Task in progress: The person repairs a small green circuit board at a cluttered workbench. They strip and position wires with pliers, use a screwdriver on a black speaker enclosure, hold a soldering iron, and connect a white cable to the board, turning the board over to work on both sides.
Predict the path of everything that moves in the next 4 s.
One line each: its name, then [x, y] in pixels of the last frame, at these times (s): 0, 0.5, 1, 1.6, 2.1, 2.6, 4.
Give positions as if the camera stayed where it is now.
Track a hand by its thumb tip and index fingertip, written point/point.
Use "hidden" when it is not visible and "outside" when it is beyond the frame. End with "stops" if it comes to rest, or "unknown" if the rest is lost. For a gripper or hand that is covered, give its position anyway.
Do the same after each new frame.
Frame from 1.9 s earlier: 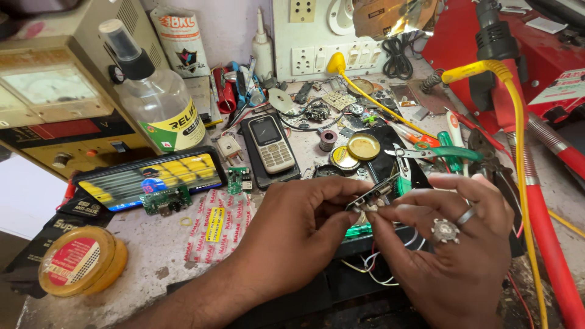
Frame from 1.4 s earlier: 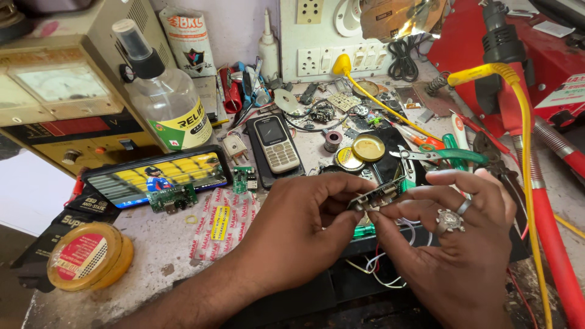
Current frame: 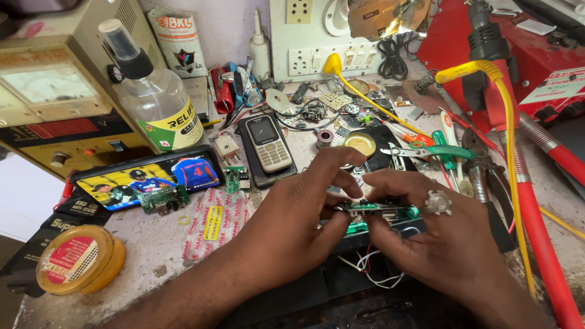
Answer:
small green circuit board with attached wires: [373, 208] [372, 200] [371, 186] [372, 193] [365, 181] [350, 186] [334, 168]
left hand: [347, 218]/[358, 158] [348, 216]/[350, 161] [346, 201]/[356, 165] [342, 195]/[347, 187] [332, 188]/[343, 176] [318, 194]/[321, 176] [302, 177]/[312, 159]
right hand: [374, 223]/[379, 179] [368, 221]/[369, 180] [402, 194]/[395, 173] [406, 185]/[396, 171] [399, 183]/[392, 171] [387, 197]/[379, 157] [368, 153]/[352, 153]

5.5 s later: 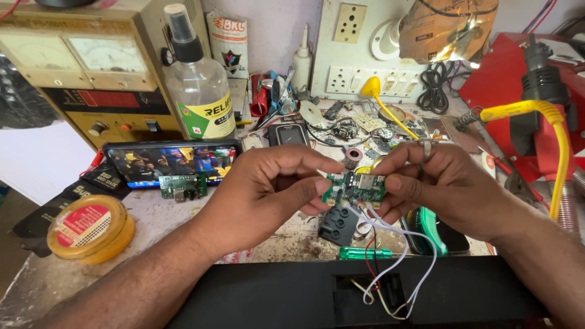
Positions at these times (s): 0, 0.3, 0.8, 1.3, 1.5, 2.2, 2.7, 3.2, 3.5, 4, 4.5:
left hand: [322, 185]/[340, 170] [325, 191]/[346, 167] [324, 188]/[345, 171] [324, 188]/[343, 172] [323, 187]/[344, 172] [322, 187]/[340, 172] [320, 187]/[338, 173] [317, 183]/[335, 159] [320, 190]/[337, 163] [320, 198]/[336, 162] [321, 195]/[335, 175]

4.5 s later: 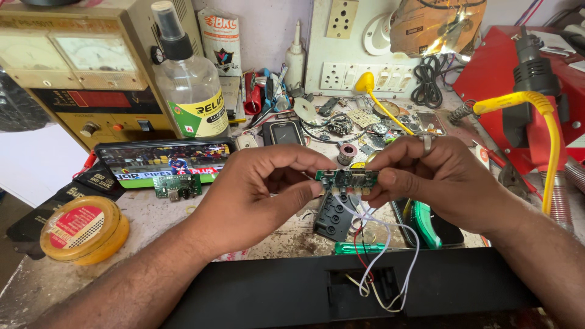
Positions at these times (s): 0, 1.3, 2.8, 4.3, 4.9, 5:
small green circuit board with attached wires: [346, 180] [333, 191] [335, 202] [349, 189] stops
left hand: [317, 192]/[330, 171] [320, 201]/[321, 183] [313, 213]/[324, 193] [335, 220]/[339, 145] [335, 225]/[343, 147] [335, 223]/[342, 154]
right hand: [389, 178]/[373, 172] [409, 130]/[397, 130] [375, 186]/[360, 176] [381, 219]/[366, 168] [380, 219]/[369, 175] [380, 219]/[369, 176]

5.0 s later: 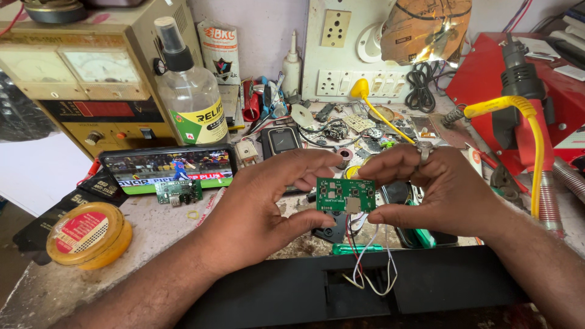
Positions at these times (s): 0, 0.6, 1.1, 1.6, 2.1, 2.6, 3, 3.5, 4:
small green circuit board with attached wires: [346, 196] [347, 187] [348, 188] [338, 194] [338, 195] [340, 196] [344, 196] [338, 185] [342, 187]
left hand: [332, 226]/[337, 158] [328, 203]/[329, 187] [321, 194]/[332, 173] [307, 194]/[316, 181] [307, 194]/[311, 186] [310, 194]/[316, 183] [314, 198]/[322, 186] [309, 186]/[319, 163] [313, 184]/[320, 174]
right hand: [378, 221]/[366, 179] [385, 190]/[366, 179] [379, 190]/[360, 183] [366, 202]/[353, 204] [369, 198]/[353, 203] [368, 200]/[355, 207] [372, 198]/[360, 206] [382, 171]/[363, 160] [464, 105]/[460, 95]

